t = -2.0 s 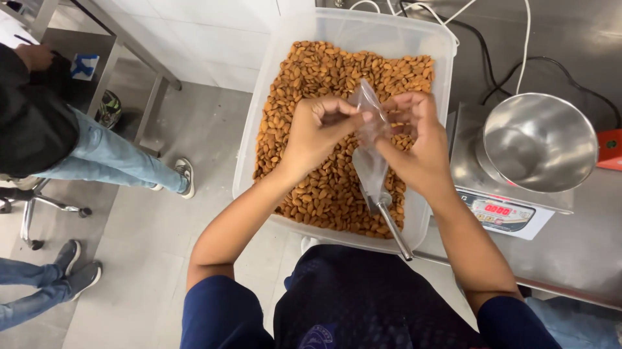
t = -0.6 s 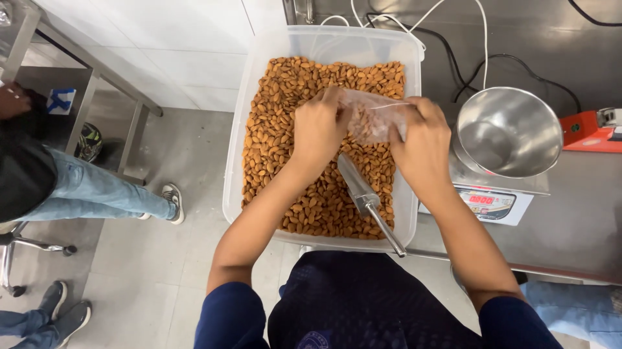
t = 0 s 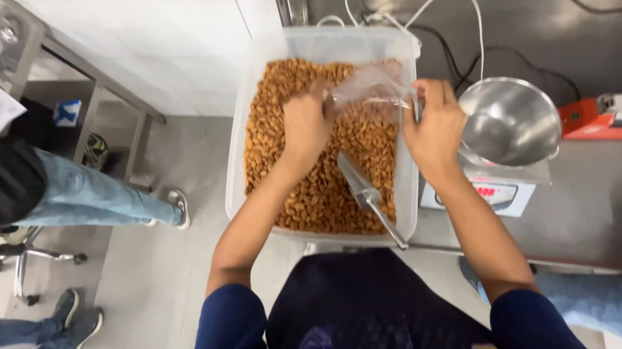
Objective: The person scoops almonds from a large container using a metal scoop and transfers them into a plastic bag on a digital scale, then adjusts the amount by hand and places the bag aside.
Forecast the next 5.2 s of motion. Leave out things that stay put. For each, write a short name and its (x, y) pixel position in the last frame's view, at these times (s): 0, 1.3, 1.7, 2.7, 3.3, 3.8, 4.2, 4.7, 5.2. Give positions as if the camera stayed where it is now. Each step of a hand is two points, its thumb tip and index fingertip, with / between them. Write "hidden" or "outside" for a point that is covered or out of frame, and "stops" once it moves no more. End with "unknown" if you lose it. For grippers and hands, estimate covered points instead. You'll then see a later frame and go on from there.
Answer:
clear plastic bag: (373, 89) (383, 116) (382, 121) (391, 109) (358, 82) (379, 88) (382, 92) (411, 101) (533, 94)
left hand: (321, 95)/(324, 70) (355, 104)/(356, 111) (340, 87)/(338, 103) (359, 110)/(358, 103) (363, 116)/(367, 93) (363, 119)/(371, 98) (362, 112)/(366, 95) (392, 93)/(399, 70) (507, 85)/(528, 56)
right hand: (407, 97)/(415, 90) (428, 106)/(433, 123) (422, 112)/(415, 116) (388, 126)/(380, 116) (365, 104)/(357, 89) (349, 93)/(359, 64) (356, 94)/(361, 82) (410, 131)/(397, 111) (553, 127)/(577, 104)

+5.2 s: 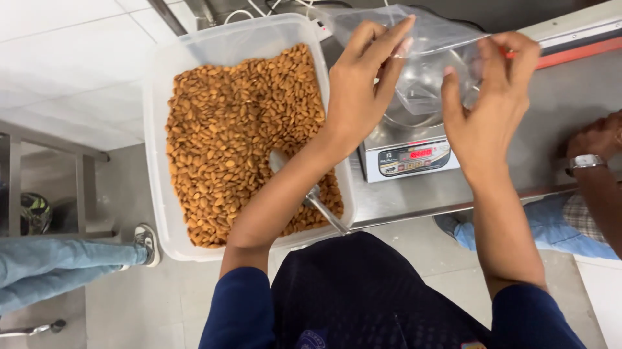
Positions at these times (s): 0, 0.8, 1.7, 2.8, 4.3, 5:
clear plastic bag: (423, 58) (440, 76) (437, 84) (421, 98) stops
metal scoop: (303, 186) (303, 186) (303, 186) (303, 186) (282, 179) (263, 151)
left hand: (404, 51)/(411, 18) (410, 69)/(412, 65) (417, 76)/(417, 61) (359, 113)/(330, 81) (166, 205)/(155, 193) (166, 204)/(156, 191)
right hand: (461, 81)/(475, 53) (459, 85)/(456, 62) (425, 98)/(421, 95) (380, 163)/(386, 142) (293, 182)/(309, 189) (291, 160)/(295, 167)

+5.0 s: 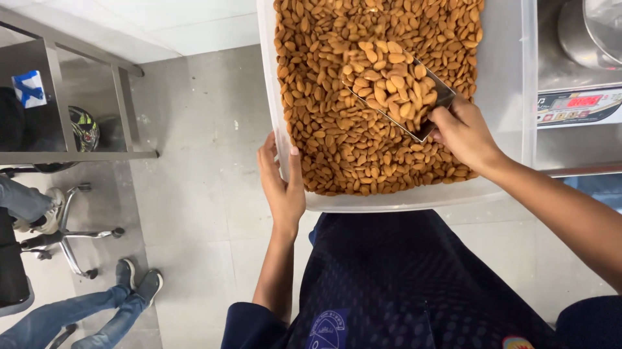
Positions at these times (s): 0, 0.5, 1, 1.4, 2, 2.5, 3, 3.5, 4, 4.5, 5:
clear plastic bag: (610, 24) (610, 24) (610, 24) (610, 24) (610, 24) (610, 24) (610, 24) (610, 24) outside (612, 50) (564, 52)
metal scoop: (403, 95) (419, 85) (425, 98) (455, 97) (492, 117) (504, 119) (586, 131) outside outside outside outside
left hand: (294, 150)/(276, 133) (296, 151)/(276, 135) (297, 152)/(277, 135) (302, 152)/(280, 135) (300, 123)/(274, 106) (304, 122)/(282, 108) (440, 62)/(454, 38) outside outside outside (575, 74)/(598, 53)
right hand: (436, 110)/(436, 119) (449, 107)/(447, 109) (468, 120)/(459, 113) (501, 127)/(490, 117) (530, 145)/(526, 137) (545, 144)/(539, 134) (618, 174)/(604, 154) outside outside unknown

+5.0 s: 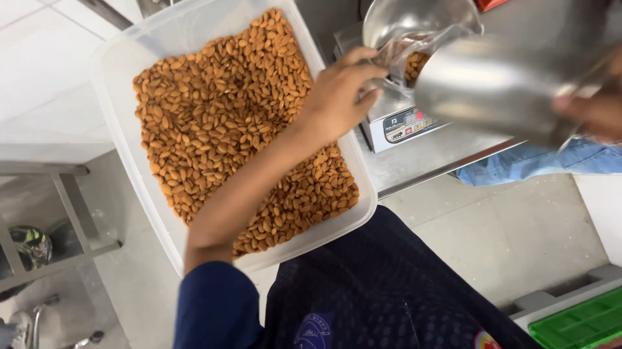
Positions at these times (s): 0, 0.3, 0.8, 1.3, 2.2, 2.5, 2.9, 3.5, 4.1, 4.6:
clear plastic bag: (413, 58) (447, 42) (447, 42) (447, 42) (447, 42) (447, 42) (447, 42) (434, 52) (436, 53) (437, 58)
metal scoop: (496, 87) (360, 125) (296, 105) (273, 124) (259, 112) (276, 113) (331, 101) (484, 103) (481, 96) (488, 83)
left hand: (374, 94)/(382, 74) (249, 139)/(246, 122) (170, 217)/(137, 210) (160, 212)/(149, 201) (168, 214)/(153, 205) (170, 206)/(149, 197) (189, 148)/(166, 130) (402, 82)/(393, 69) (424, 58)/(416, 60) (429, 46)/(425, 51)
right hand: (513, 133)/(544, 109) (388, 131)/(406, 107) (306, 105)/(318, 78) (277, 126)/(290, 126) (294, 120)/(291, 116) (317, 126)/(308, 115) (377, 122)/(370, 112) (519, 139)/(513, 118) (514, 125)/(513, 113) (530, 104)/(530, 102)

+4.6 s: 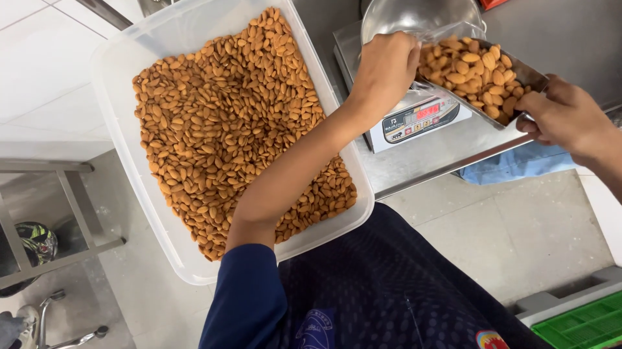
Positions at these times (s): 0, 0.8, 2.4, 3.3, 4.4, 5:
clear plastic bag: (432, 53) (432, 57) (419, 31) (432, 51) (434, 44) (434, 44)
metal scoop: (481, 80) (494, 69) hidden (521, 18) (292, 148) (268, 146)
left hand: (417, 45)/(413, 51) (415, 49)/(412, 57) outside (412, 36)/(372, 71) (179, 245)/(173, 236) (178, 246)/(170, 239)
right hand: (525, 100)/(526, 97) (527, 77)/(549, 80) outside (531, 0)/outside (298, 149)/(315, 143) (295, 152)/(302, 144)

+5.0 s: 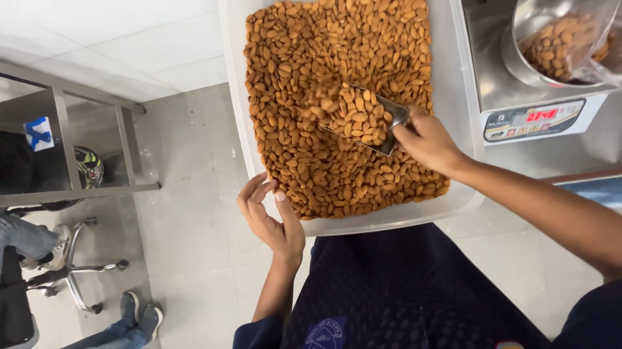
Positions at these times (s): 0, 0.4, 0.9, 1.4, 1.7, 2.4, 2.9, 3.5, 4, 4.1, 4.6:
clear plastic bag: (575, 47) (575, 47) (575, 47) (575, 47) (575, 47) (575, 47) (575, 47) (597, 64) (574, 50) (574, 48) (615, 46)
metal scoop: (367, 118) (389, 95) (414, 91) (555, 95) outside outside outside outside outside outside outside
left hand: (279, 192)/(272, 183) (284, 193)/(278, 186) (285, 191)/(283, 188) (280, 188)/(281, 187) (279, 186)/(281, 185) (282, 182)/(283, 183) (291, 184)/(289, 185) (617, 82)/(567, 78) (560, 27)/(532, 19) (560, 27)/(526, 19) (585, 32)/(499, 47)
right hand: (398, 131)/(402, 125) (428, 114)/(422, 101) (465, 111)/(456, 104) (614, 124)/(598, 113) outside outside outside outside outside outside outside

